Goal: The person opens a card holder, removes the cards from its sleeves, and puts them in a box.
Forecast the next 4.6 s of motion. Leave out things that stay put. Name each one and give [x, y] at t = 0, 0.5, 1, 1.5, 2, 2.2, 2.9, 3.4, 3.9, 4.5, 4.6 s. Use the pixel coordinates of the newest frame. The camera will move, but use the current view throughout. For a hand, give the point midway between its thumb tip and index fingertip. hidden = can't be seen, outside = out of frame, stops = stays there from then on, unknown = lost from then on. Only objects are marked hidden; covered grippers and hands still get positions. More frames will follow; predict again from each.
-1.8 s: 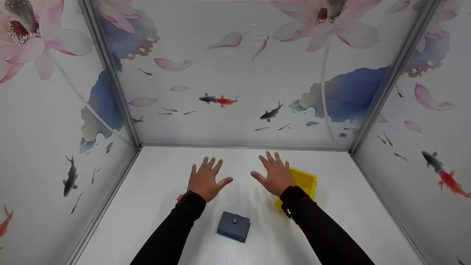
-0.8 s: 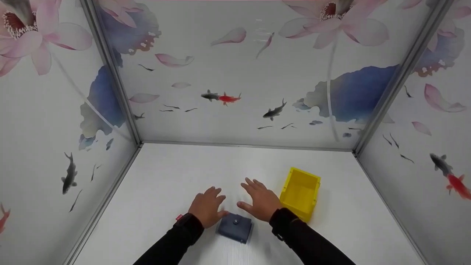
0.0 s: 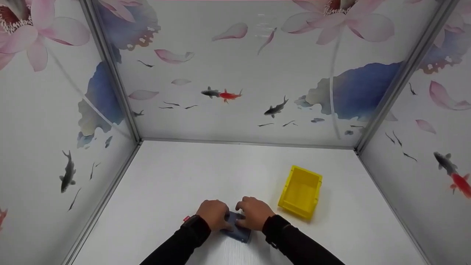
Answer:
blue-gray card holder: [236, 227] [241, 227] [244, 229] [244, 227] [245, 225] [245, 225] [252, 226] [246, 227] [239, 224] stops
left hand: [231, 224] [233, 217] [237, 221] [241, 226] [242, 226] [242, 226] [259, 229] [252, 215] [229, 216] [241, 220] [241, 222]
right hand: [241, 217] [248, 221] [249, 223] [253, 224] [258, 222] [260, 222] [264, 227] [264, 229] stops

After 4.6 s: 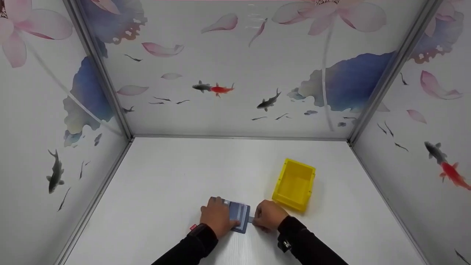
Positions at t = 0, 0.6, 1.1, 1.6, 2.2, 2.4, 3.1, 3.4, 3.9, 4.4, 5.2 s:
left hand: [236, 216] [238, 218] [242, 222] [231, 210] [240, 226] [235, 223] [237, 222] [239, 219] [239, 216] [239, 219] [238, 222]
right hand: [259, 224] [257, 218] [246, 213] [249, 217] [249, 220] [250, 222] [249, 220] [246, 215] [245, 215] [245, 215] [250, 212]

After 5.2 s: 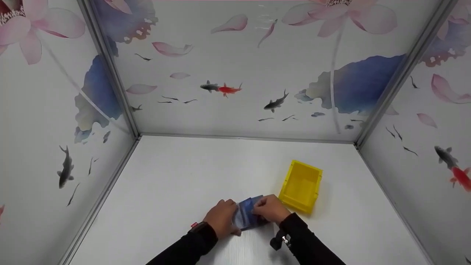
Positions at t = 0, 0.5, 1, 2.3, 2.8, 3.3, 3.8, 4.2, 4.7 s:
dark blue card: [249, 211] [255, 209] [277, 192] [302, 183] [299, 189] [296, 192] [296, 194] stops
right hand: [256, 212] [263, 208] [285, 191] [310, 181] [307, 184] [305, 187] [303, 186] [301, 189] [297, 185]

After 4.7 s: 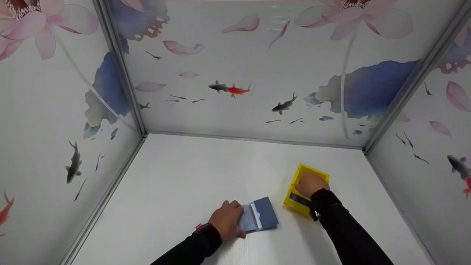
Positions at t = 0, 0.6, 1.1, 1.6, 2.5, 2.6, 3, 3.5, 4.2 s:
right hand: [304, 189] [280, 198] [256, 217] [251, 222] [252, 205] [252, 204] [263, 204] [265, 207] [256, 215]

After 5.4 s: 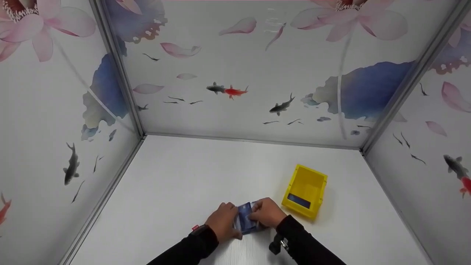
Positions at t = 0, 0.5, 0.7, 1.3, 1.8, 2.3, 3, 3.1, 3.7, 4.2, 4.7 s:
dark blue card: [247, 217] [253, 215] [257, 213] [274, 196] [295, 181] [308, 182] [301, 192] [300, 193] [298, 196] [296, 198] [299, 200]
right hand: [254, 217] [259, 215] [263, 212] [280, 195] [302, 184] [313, 183] [309, 191] [309, 192] [306, 189] stops

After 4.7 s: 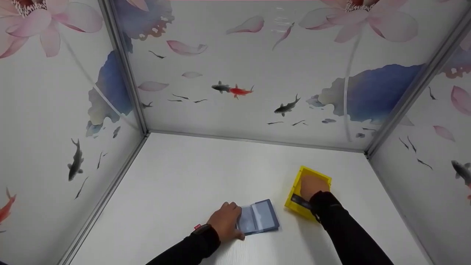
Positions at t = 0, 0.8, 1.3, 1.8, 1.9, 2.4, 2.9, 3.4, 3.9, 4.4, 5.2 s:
right hand: [307, 190] [277, 208] [255, 218] [247, 219] [247, 219] [249, 213] [257, 205] [267, 208] [260, 216] [254, 217] [255, 219]

